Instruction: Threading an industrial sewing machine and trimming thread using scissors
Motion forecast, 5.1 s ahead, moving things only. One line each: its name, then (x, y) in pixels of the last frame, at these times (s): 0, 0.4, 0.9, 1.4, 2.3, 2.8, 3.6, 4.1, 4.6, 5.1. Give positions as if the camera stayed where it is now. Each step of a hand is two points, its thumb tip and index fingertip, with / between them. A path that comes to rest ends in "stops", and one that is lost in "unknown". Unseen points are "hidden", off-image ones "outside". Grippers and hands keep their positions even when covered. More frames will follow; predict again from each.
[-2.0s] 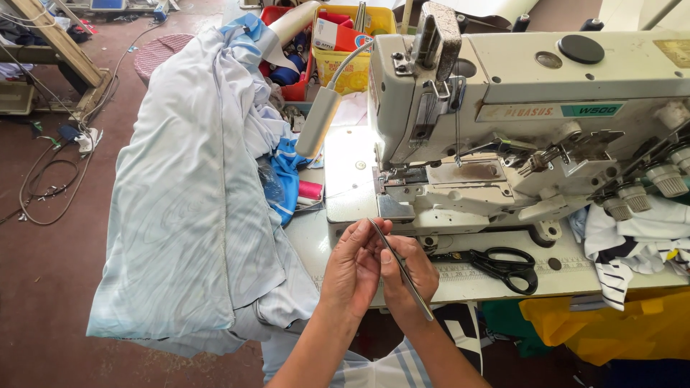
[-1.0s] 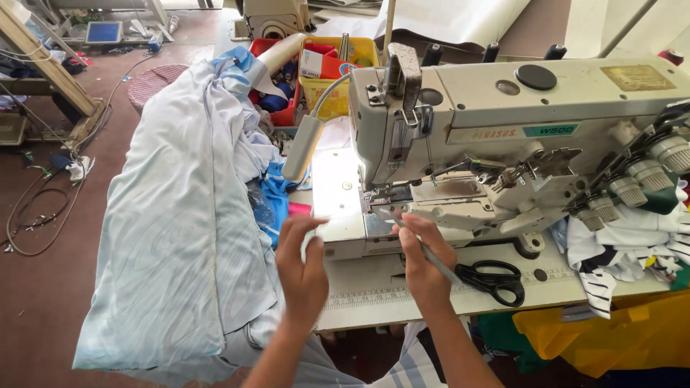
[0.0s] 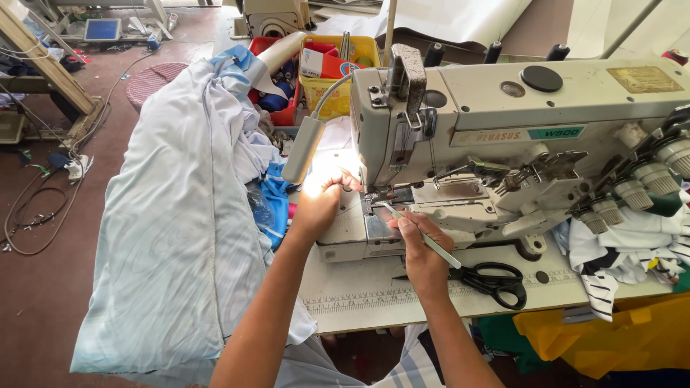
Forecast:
metal tweezers: (423, 236) (423, 236) (423, 235) (422, 232) (421, 232) (423, 228) (482, 267) (508, 287) (500, 299) (418, 206)
left hand: (336, 193)/(359, 189) (336, 190)/(353, 187) (337, 191)/(354, 190) (336, 190)/(357, 190) (336, 191)/(361, 189) (337, 190)/(363, 190) (340, 198)/(363, 199) (341, 199)/(363, 201) (371, 234)/(360, 244) (373, 283)/(382, 299)
right hand: (401, 218)/(392, 216) (402, 218)/(393, 215) (404, 217)/(395, 214) (402, 214)/(393, 216) (403, 214)/(393, 220) (401, 209)/(390, 217) (465, 245)/(453, 241) (494, 267)/(484, 263) (482, 276)/(479, 250) (382, 203)/(372, 206)

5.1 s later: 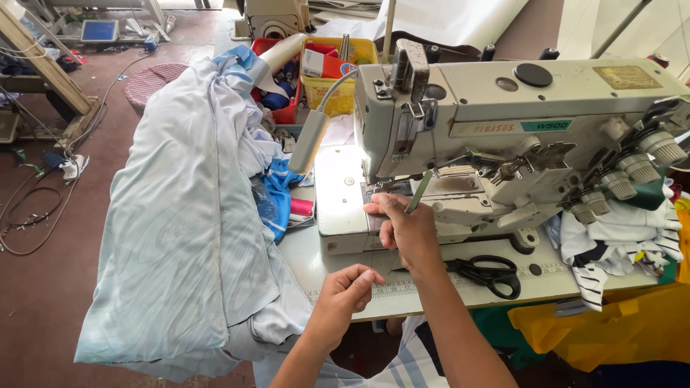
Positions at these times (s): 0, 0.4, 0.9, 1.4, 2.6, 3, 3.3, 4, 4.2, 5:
metal tweezers: (416, 197) (416, 197) (421, 217) (429, 308) (524, 302) (519, 318) (431, 345) (410, 341) (413, 338) hidden
left hand: (373, 272)/(382, 287) (375, 273)/(385, 286) (305, 243)/(314, 253) (331, 227)/(337, 216) (408, 272)/(409, 270) (394, 256)/(393, 258) (369, 249)/(369, 247) (364, 244)/(368, 244) stops
right hand: (382, 194)/(372, 199) (382, 195)/(371, 203) (400, 210)/(397, 222) (403, 296)/(397, 301) (516, 285)/(501, 278) (505, 305)/(481, 292) (406, 339)/(394, 323) (383, 332)/(382, 324) (385, 324)/(382, 322) (521, 298)/(490, 266)

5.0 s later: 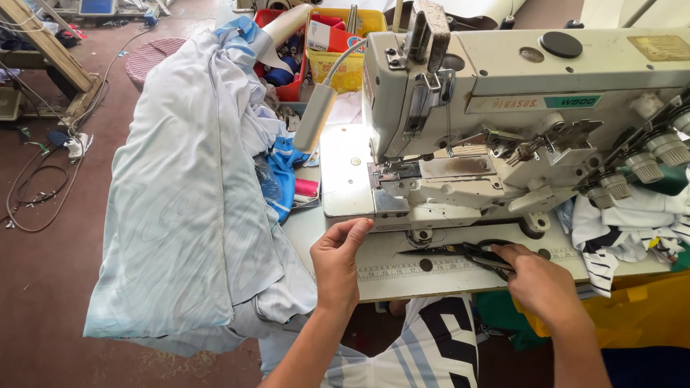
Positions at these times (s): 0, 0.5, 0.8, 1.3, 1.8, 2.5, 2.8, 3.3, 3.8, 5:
metal tweezers: hidden hidden (434, 351) (422, 339) (421, 341) (414, 322) (411, 312) (405, 294) (406, 313) (394, 258)
black scissors: (471, 252) (464, 290) (417, 302) (406, 293) (408, 291) (476, 250) stops
left hand: (367, 223)/(367, 222) (361, 221)/(365, 219) (370, 221)/(371, 217) (370, 221)/(370, 218) (370, 222)/(370, 219) (359, 224)/(363, 222) (354, 223)/(358, 220) (353, 221)/(359, 220) (355, 219)/(362, 218) (355, 215)/(363, 213)
right hand: (526, 282)/(495, 249) (473, 335)/(470, 325) (406, 342)/(404, 319) (396, 334)/(409, 318) (399, 332)/(408, 314) (509, 270)/(492, 248) (515, 260)/(497, 249) (385, 299)/(380, 285) (377, 300)/(373, 292) (378, 237)/(371, 231)

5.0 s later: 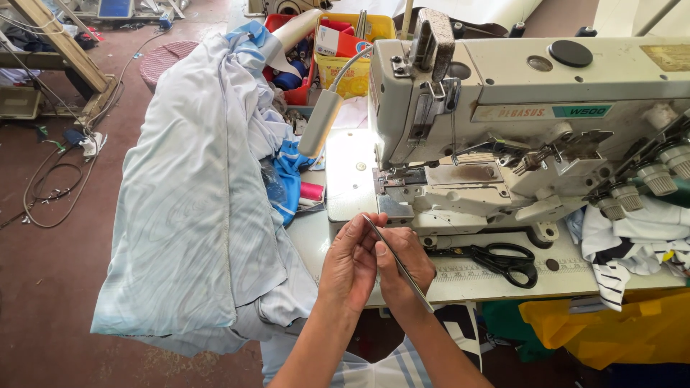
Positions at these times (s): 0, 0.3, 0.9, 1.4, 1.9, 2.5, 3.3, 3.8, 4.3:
metal tweezers: (399, 264) (428, 251) (436, 206) stops
left hand: (361, 219)/(369, 217) (340, 232)/(351, 218) (357, 168)/(376, 166) (347, 172)/(375, 167) stops
right hand: (383, 243)/(376, 236) (403, 229)/(390, 225) (409, 188)/(399, 197) (412, 188)/(401, 199) (413, 187)/(402, 199) (414, 185)/(402, 197) (409, 187)/(397, 203) (410, 186)/(400, 200) (416, 186)/(403, 196)

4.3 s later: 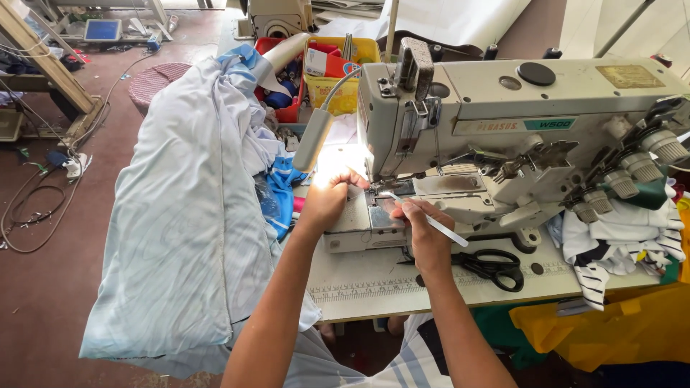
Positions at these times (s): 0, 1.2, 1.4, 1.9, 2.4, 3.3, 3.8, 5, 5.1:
metal tweezers: (426, 219) (426, 210) (428, 210) (435, 220) (428, 210) (446, 227) (497, 282) (415, 276) (431, 296)
left hand: (339, 188)/(367, 184) (340, 189)/(366, 185) (340, 188)/(366, 185) (340, 190)/(365, 190) (339, 189)/(366, 189) (340, 189)/(366, 190) (343, 196)/(367, 195) (378, 293)/(374, 292) (385, 291)/(390, 278)
right hand: (406, 200)/(394, 210) (402, 196)/(391, 201) (404, 197)/(393, 201) (414, 204)/(403, 204) (400, 194)/(390, 200) (426, 209)/(412, 210) (480, 259)/(468, 256) (383, 271)/(380, 282) (400, 283)/(396, 292)

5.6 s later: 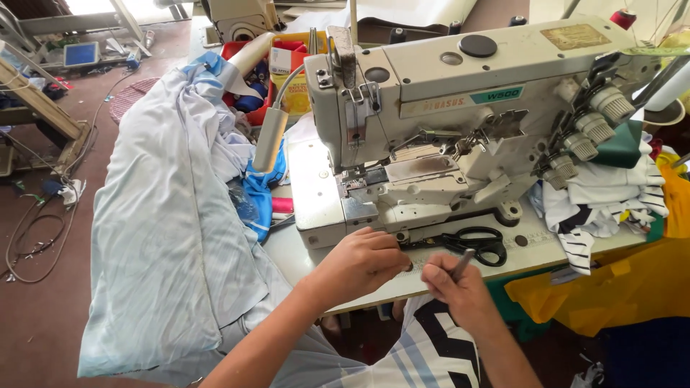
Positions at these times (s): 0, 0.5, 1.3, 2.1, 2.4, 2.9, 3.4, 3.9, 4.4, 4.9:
metal tweezers: (460, 267) hidden hidden hidden hidden hidden (468, 261) (368, 315) (371, 269) (366, 266)
black scissors: (458, 241) (453, 242) (389, 322) (358, 326) (368, 317) (450, 251) (433, 247) stops
left hand: (406, 264)/(402, 266) (389, 267)/(385, 272) (332, 239)/(334, 243) (326, 248)/(330, 251) (326, 249)/(329, 253) (325, 248)/(326, 250) (310, 239)/(315, 239) (321, 237)/(328, 236) (323, 231)/(332, 228) (324, 231)/(332, 227)
right hand: (426, 267)/(431, 287) (491, 255)/(467, 237) (408, 375)/(395, 370) (365, 371)/(357, 359) (368, 354)/(371, 344) (480, 267)/(463, 246) (436, 270)/(424, 258) (342, 316)/(339, 305) (353, 258)/(349, 249) (347, 252)/(343, 244)

